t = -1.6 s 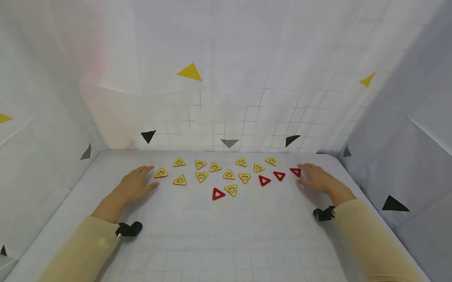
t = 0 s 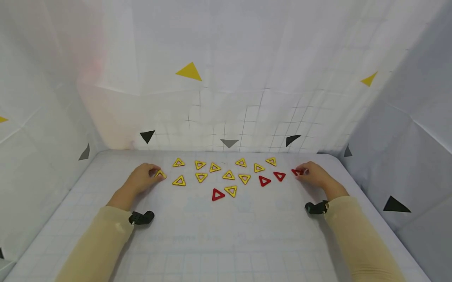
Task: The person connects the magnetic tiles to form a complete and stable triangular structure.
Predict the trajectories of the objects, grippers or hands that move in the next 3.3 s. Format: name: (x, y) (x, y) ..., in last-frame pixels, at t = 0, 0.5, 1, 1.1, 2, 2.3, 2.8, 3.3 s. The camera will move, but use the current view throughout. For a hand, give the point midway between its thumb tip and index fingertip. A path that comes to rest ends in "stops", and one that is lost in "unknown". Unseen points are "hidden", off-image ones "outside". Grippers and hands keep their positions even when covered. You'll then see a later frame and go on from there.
yellow triangular magnetic tile: (160, 175) (159, 179) (158, 181) (158, 182) (161, 196) (166, 200) (176, 207) (191, 212)
red triangular magnetic tile: (297, 172) (299, 177) (300, 179) (301, 179) (298, 188) (292, 193) (281, 200) (265, 205)
left hand: (166, 174) (166, 178) (165, 180) (164, 182) (166, 196) (171, 201) (181, 208) (197, 212)
right hand: (301, 174) (302, 179) (304, 180) (305, 181) (302, 191) (297, 195) (286, 201) (270, 206)

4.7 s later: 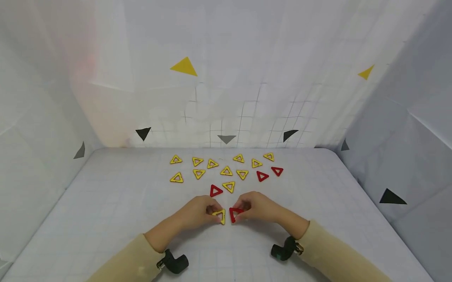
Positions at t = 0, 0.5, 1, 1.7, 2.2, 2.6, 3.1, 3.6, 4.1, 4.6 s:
left hand: (227, 217) (228, 217) (229, 219) (229, 219) (229, 219) (225, 213) (207, 193) (190, 181) (184, 178) (185, 178)

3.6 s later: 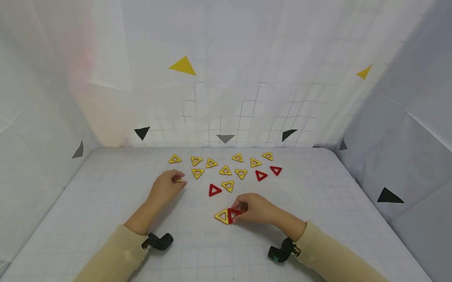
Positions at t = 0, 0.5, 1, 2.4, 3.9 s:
yellow triangular magnetic tile: (177, 179) (176, 178) (176, 178) (183, 188) (205, 215)
left hand: (189, 180) (183, 177) (184, 177) (190, 190) (211, 216)

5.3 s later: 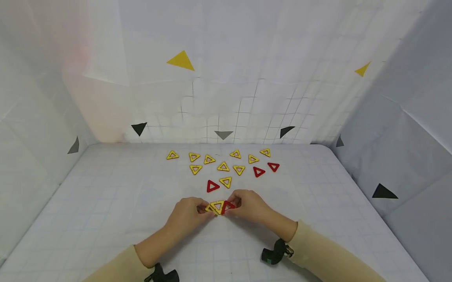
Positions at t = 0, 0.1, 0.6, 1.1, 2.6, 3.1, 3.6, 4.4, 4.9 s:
red triangular magnetic tile: (227, 207) (227, 207) (227, 207) (226, 207) (216, 209) stops

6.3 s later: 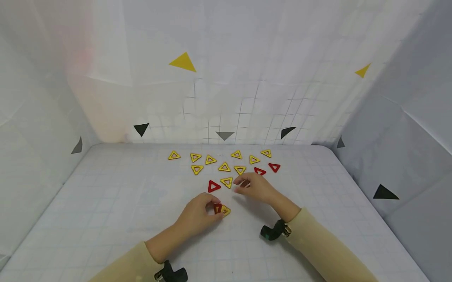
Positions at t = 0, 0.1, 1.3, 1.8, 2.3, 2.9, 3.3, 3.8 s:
yellow triangular magnetic tile: (227, 182) (227, 182) (227, 182) (229, 184) (235, 190) (235, 194) (234, 202) (231, 208)
right hand: (238, 188) (237, 186) (231, 183) (233, 188) (237, 193) (239, 196) (239, 203) (236, 210)

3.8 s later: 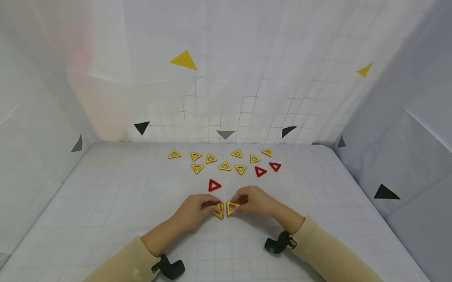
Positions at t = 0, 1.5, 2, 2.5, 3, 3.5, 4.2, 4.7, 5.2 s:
right hand: (237, 209) (232, 210) (230, 209) (227, 209) stops

